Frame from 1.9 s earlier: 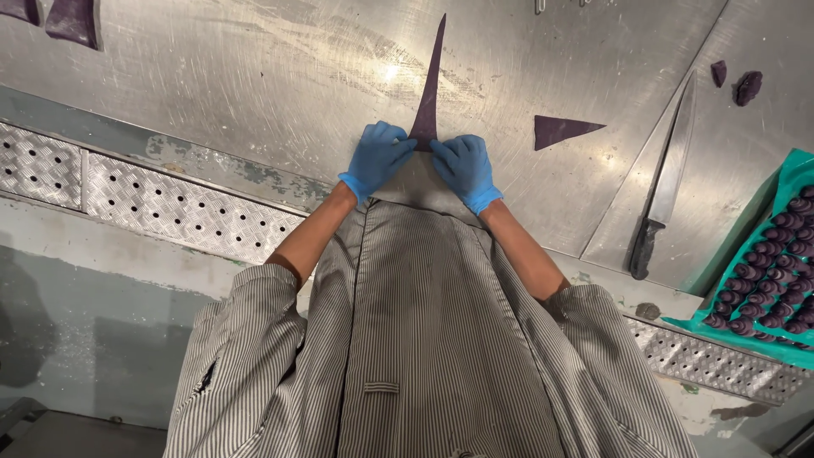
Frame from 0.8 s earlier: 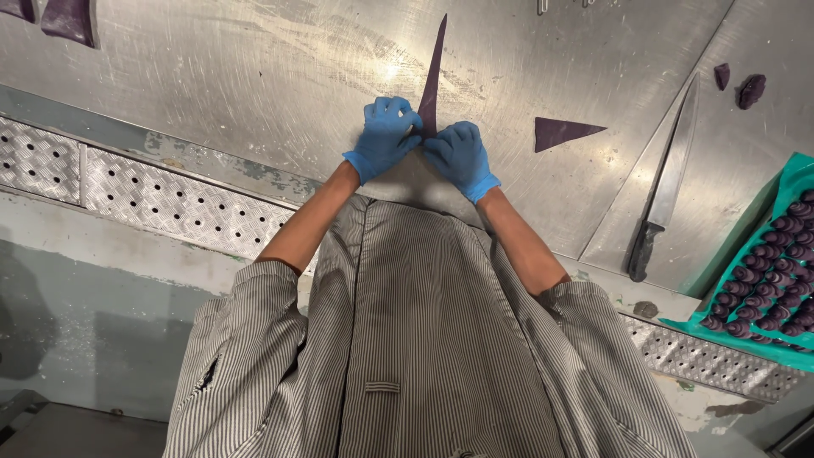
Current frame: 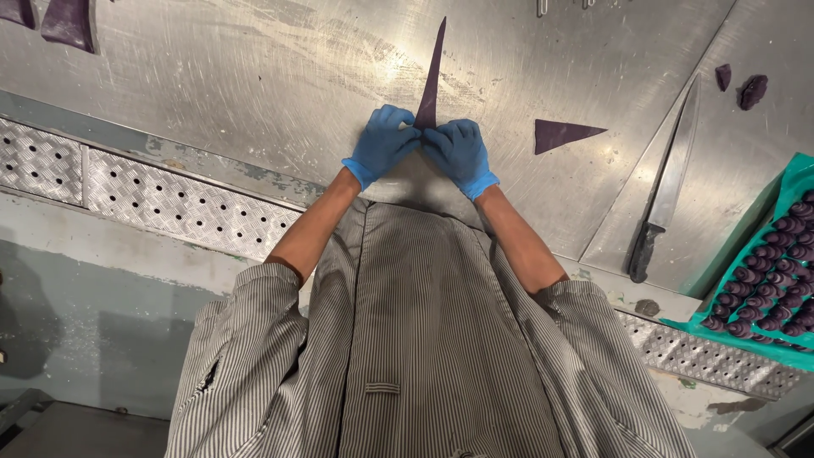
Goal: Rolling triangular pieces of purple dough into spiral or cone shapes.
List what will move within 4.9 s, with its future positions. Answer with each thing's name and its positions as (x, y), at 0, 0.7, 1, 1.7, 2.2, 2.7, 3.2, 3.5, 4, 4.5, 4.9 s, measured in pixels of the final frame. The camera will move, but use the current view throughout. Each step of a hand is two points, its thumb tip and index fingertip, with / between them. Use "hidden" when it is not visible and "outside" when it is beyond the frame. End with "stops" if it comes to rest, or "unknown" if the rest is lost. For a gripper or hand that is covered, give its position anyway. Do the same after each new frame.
purple dough triangle, rolled into a spiral: (429, 104) (428, 105) (427, 104) (427, 102) (427, 100) (426, 102) (423, 108) (432, 109) (460, 136) (492, 193) (491, 211)
left hand: (418, 142)/(415, 135) (420, 140)/(417, 128) (419, 139)/(418, 127) (421, 134)/(419, 121) (420, 131)/(416, 121) (420, 130)/(419, 116) (421, 129)/(422, 107) (428, 116)/(439, 94) (445, 135)/(466, 126) (474, 203)/(488, 178) (482, 225)/(491, 195)
right hand: (428, 144)/(427, 132) (425, 142)/(427, 128) (426, 140)/(427, 127) (426, 135)/(426, 119) (425, 135)/(425, 118) (424, 131)/(426, 114) (424, 131)/(427, 109) (429, 123)/(437, 102) (465, 147)/(466, 93) (497, 210)/(512, 155) (500, 230)/(518, 174)

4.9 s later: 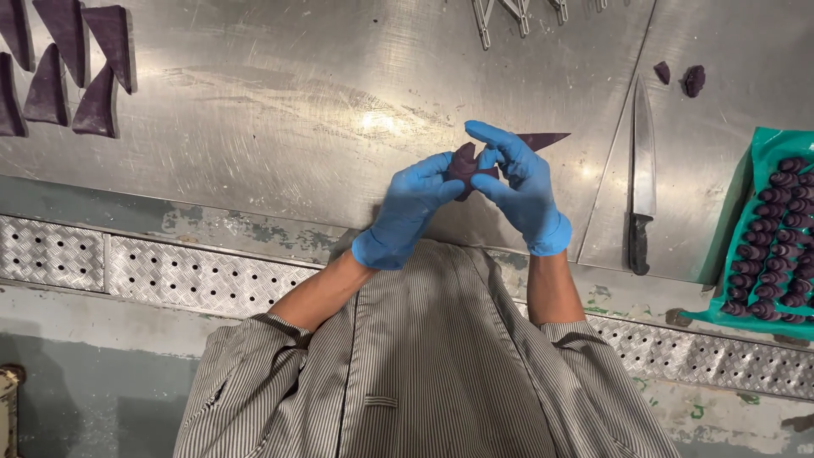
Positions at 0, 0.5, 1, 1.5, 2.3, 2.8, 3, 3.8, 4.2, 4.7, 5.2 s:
purple dough triangle, rolled into a spiral: (464, 169) (473, 177) (482, 180) (493, 183) (495, 180) (497, 188) (514, 211) (624, 322) (644, 311) (649, 283) (655, 259)
left hand: (459, 185)/(465, 160) (461, 185)/(477, 159) (475, 186)/(494, 169) (487, 189)/(504, 174) (490, 197)/(509, 171) (493, 206)/(506, 180) (511, 224)/(526, 193) (625, 330)/(628, 307) (651, 313)/(651, 300) (658, 275)/(658, 270) (637, 238)/(633, 228)
right hand: (476, 183)/(477, 127) (490, 183)/(493, 128) (497, 185)/(507, 128) (507, 190)/(522, 134) (508, 190)/(529, 138) (512, 202)/(536, 152) (527, 226)/(558, 180) (639, 340)/(675, 319) (655, 325)/(678, 311) (660, 294)/(655, 280) (667, 259)/(652, 260)

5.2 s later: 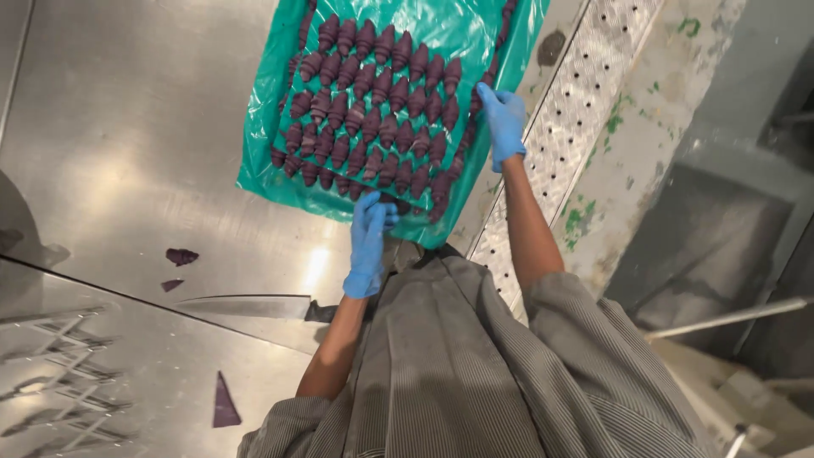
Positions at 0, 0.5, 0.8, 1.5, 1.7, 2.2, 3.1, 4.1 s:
purple dough triangle, rolled into a spiral: (481, 94) (482, 57) (484, 44) hidden hidden hidden hidden hidden
purple dough triangle, rolled into a spiral: (224, 406) (224, 406) (224, 406) (206, 295) (199, 302) (199, 370) (229, 314) (189, 317)
left hand: (381, 209)/(378, 193) (376, 188)/(371, 174) (320, 227)/(327, 222) (243, 279)/(232, 271) (247, 267)/(242, 268) (243, 301)/(247, 293) (314, 286)/(281, 282) (310, 270)/(278, 269)
right hand: (481, 86)/(480, 101) (471, 53)/(488, 62) (497, 36)/(513, 41) (344, 135)/(339, 119) (287, 217)/(281, 206) (234, 276)/(240, 279) (253, 269)/(256, 267) (162, 248)/(173, 251)

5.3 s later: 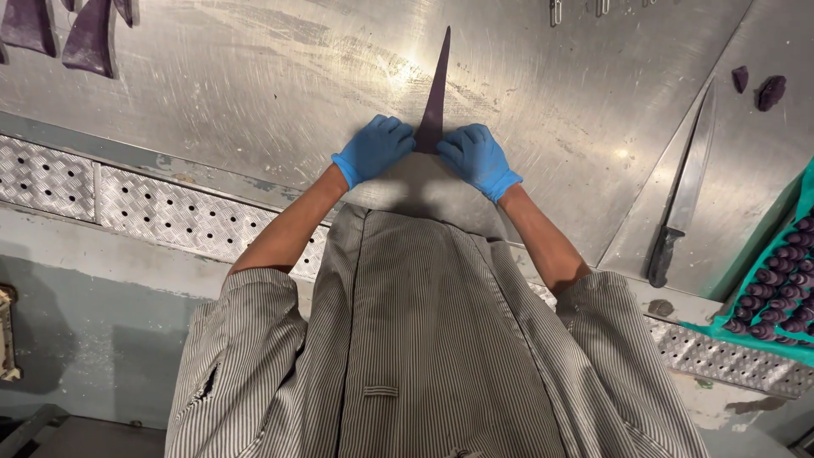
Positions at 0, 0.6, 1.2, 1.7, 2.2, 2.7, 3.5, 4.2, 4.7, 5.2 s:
left hand: (404, 149)/(406, 142) (416, 136)/(414, 123) (416, 150)/(413, 138) (416, 142)/(412, 130) (418, 136)/(412, 125) (420, 137)/(420, 127) (425, 134)/(424, 123) (427, 132)/(428, 118) (429, 130)/(431, 112) (442, 115)/(449, 92)
right hand: (445, 154)/(442, 144) (439, 144)/(442, 139) (432, 149)/(435, 137) (428, 143)/(437, 136) (427, 145)/(435, 135) (431, 139)/(431, 129) (428, 139)/(432, 124) (433, 134)/(436, 121) (436, 128)/(438, 112) (437, 119)/(446, 104)

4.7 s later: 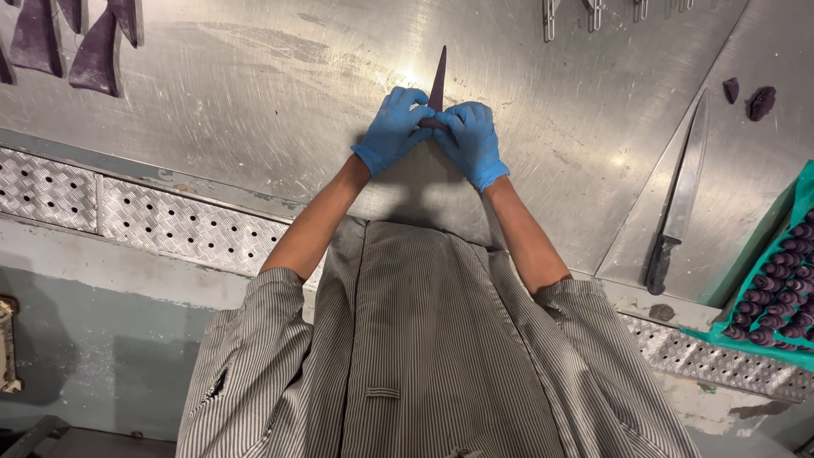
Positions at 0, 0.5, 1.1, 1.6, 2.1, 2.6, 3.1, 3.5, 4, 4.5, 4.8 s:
purple dough triangle, rolled into a spiral: (432, 117) (444, 112) (487, 158) (511, 242) (567, 297) (605, 323) (612, 332) (616, 338) (617, 331) stops
left hand: (430, 133)/(432, 115) (443, 118)/(449, 94) (471, 163)/(487, 157) (491, 239)/(510, 220) (542, 290)/(561, 264) (573, 315)/(591, 287) (581, 319)/(598, 290) (591, 330)/(609, 295) (591, 321)/(607, 289) stops
right hand: (437, 131)/(438, 115) (438, 121)/(447, 106) (486, 161)/(500, 114) (516, 250)/(544, 202) (568, 299)/(609, 259) (601, 324)/(649, 289) (611, 329)/(658, 295) stops

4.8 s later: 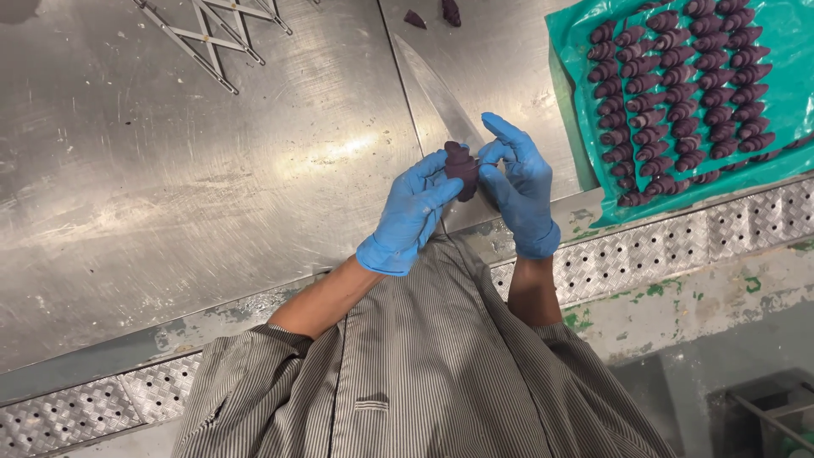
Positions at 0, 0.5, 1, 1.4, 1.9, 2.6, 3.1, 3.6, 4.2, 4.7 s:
purple dough triangle, rolled into a spiral: (460, 170) (472, 169) (483, 177) (502, 173) (616, 126) (608, 112) (675, 75) hidden hidden hidden
purple dough triangle: outside outside outside outside outside outside outside outside (24, 283) outside
left hand: (455, 184)/(461, 149) (461, 186)/(467, 150) (464, 182)/(469, 153) (451, 174)/(451, 158) (364, 205)/(364, 193) (371, 207)/(373, 196) (340, 201)/(328, 181) (290, 208)/(276, 187) (83, 260)/(67, 246) (102, 261)/(93, 268)
right hand: (478, 170)/(491, 119) (490, 172)/(499, 125) (487, 194)/(484, 167) (502, 182)/(497, 177) (628, 117)/(620, 126) (621, 105)/(627, 124) (553, 115)/(562, 104) (302, 205)/(286, 174) (318, 193)/(310, 174) (294, 216)/(289, 203)

